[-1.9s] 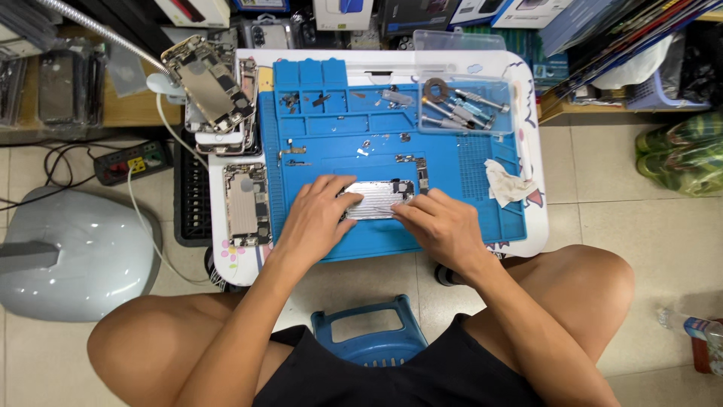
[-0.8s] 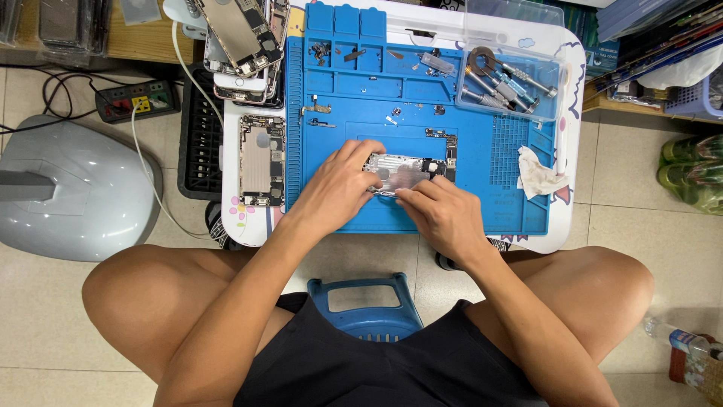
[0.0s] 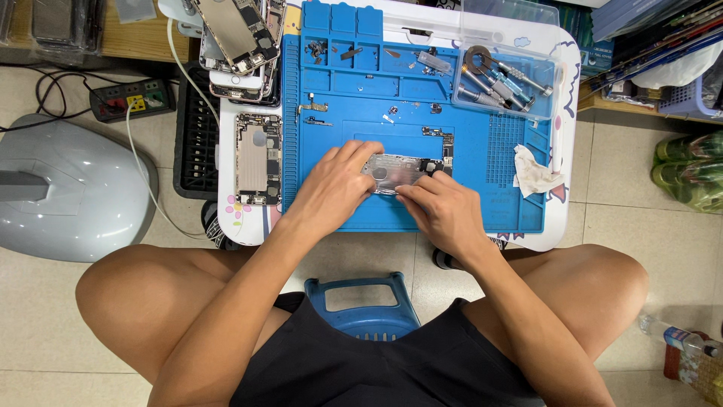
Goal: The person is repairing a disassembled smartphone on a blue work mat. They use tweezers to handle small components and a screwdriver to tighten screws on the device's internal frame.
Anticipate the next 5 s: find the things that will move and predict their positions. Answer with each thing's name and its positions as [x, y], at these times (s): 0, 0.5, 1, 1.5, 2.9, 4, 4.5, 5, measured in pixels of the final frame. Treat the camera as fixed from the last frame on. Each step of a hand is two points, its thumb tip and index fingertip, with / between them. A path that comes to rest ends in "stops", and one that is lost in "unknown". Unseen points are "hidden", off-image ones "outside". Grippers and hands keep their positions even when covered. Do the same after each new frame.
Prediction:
left hand: [364, 192]/[368, 191] [363, 194]/[368, 192] [363, 193]/[368, 190] [362, 193]/[369, 190] [371, 194]/[376, 191] [358, 170]/[374, 185] [340, 174]/[354, 184] [369, 134]/[367, 184]
right hand: [404, 192]/[402, 196] [409, 191]/[409, 197] [410, 192]/[408, 196] [409, 192]/[407, 196] [492, 176]/[499, 170] [512, 154]/[490, 157] [507, 148]/[497, 183] [500, 143]/[478, 154]

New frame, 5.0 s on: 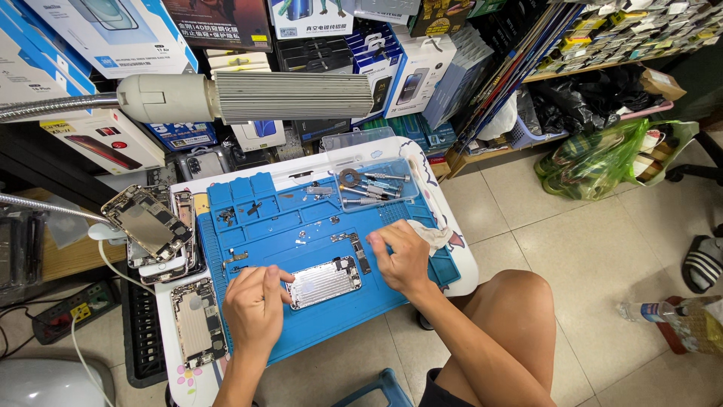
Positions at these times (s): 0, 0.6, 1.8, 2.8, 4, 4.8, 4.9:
blue-handled metal tweezers: hidden hidden [429, 265] [429, 265] hidden [283, 227] [282, 227]
left hand: [270, 269]/[289, 306] [284, 270]/[292, 280] [274, 266]/[272, 259] [264, 282]/[265, 305] [278, 302]/[275, 289] [289, 307]/[282, 292] [290, 308]/[282, 293]
right hand: [376, 233]/[370, 244] [384, 242]/[386, 252] [382, 242]/[376, 246] [365, 236]/[365, 236] [348, 245]/[338, 241] [290, 226]/[282, 227] [290, 227]/[282, 227]

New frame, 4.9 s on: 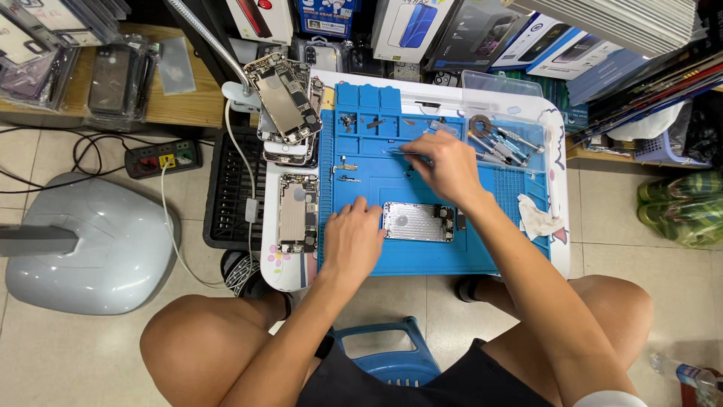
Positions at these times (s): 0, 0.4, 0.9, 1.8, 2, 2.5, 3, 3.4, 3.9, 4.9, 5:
blue-handled metal tweezers: [408, 154] [408, 154] [436, 185] [420, 235] stops
left hand: [380, 234]/[377, 217] [382, 233]/[377, 217] [377, 236]/[378, 217] [378, 239]/[398, 205] [380, 240]/[402, 202] [379, 238]/[407, 209] stops
right hand: [410, 156]/[403, 153] [405, 155]/[400, 155] [427, 186]/[424, 178] [419, 236]/[413, 235] [418, 236]/[412, 237] stops

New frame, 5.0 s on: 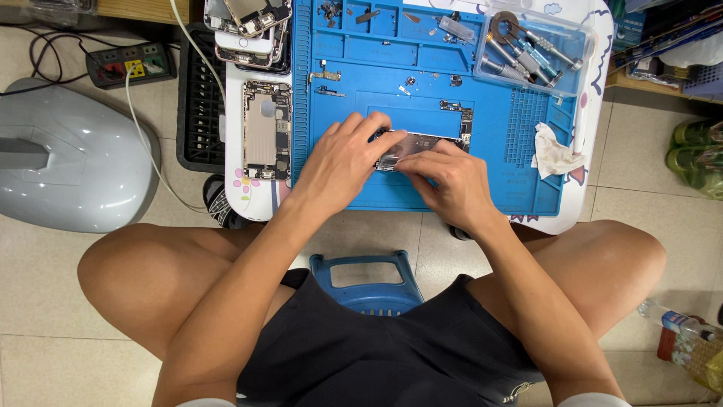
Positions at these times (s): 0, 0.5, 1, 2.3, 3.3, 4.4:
blue-handled metal tweezers: [407, 168] [413, 165] [409, 169] [520, 157] [514, 154] [514, 154]
thin dark metal bracket: [329, 92] [329, 92] [329, 92] [334, 94] [341, 94] [394, 163]
left hand: [365, 166]/[397, 140] [365, 165]/[397, 133] [366, 166]/[398, 133] [318, 96]/[321, 93] [325, 95]/[326, 95] [381, 165]/[381, 165]
right hand: [410, 168]/[401, 172] [419, 165]/[409, 167] [412, 166]/[404, 171] [517, 160]/[519, 148] stops

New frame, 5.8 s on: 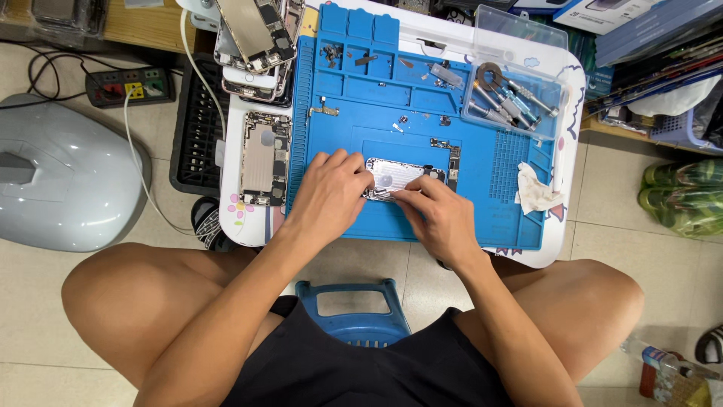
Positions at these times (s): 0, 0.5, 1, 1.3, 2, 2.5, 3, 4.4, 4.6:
blue-handled metal tweezers: [399, 197] [399, 197] [403, 195] [409, 193] [408, 197] [407, 200] [415, 198] [400, 200] [400, 201]
right hand: [401, 198]/[398, 199] [401, 199]/[397, 198] [406, 197]/[401, 196] [413, 193]/[407, 193] [410, 196]/[407, 198] [411, 199]/[408, 204] [418, 196]/[415, 200] [404, 201]/[398, 203] [405, 200]/[398, 203]

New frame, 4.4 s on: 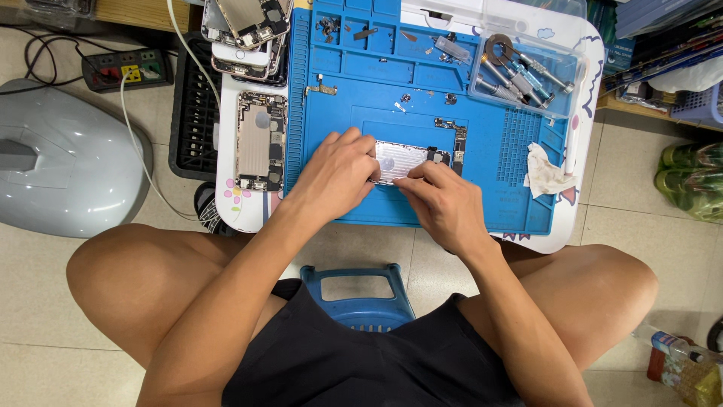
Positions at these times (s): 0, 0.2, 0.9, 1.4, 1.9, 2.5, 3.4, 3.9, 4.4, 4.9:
silver phone rear housing: [410, 165] [410, 165] [411, 165] [411, 166] [409, 164] [410, 165] [408, 165] [409, 166] [418, 178] [422, 183]
blue-handled metal tweezers: [402, 184] [402, 185] [402, 184] [402, 185] [404, 184] [408, 186] [409, 186] [410, 183] [465, 163] [449, 185]
left hand: [370, 184]/[367, 181] [370, 183]/[368, 181] [375, 182]/[365, 180] [381, 180]/[362, 180] [382, 169]/[362, 178] [383, 178]/[366, 178] [365, 185]/[390, 149] [365, 184]/[394, 147] [367, 176]/[391, 162] [385, 188]/[401, 172]
right hand: [406, 185]/[400, 187] [407, 184]/[400, 187] [407, 184]/[400, 185] [408, 186]/[401, 186] [409, 183]/[403, 185] [413, 185]/[406, 187] [413, 185]/[406, 188] [412, 182]/[408, 186] [441, 170]/[449, 149] [436, 186]/[437, 180]

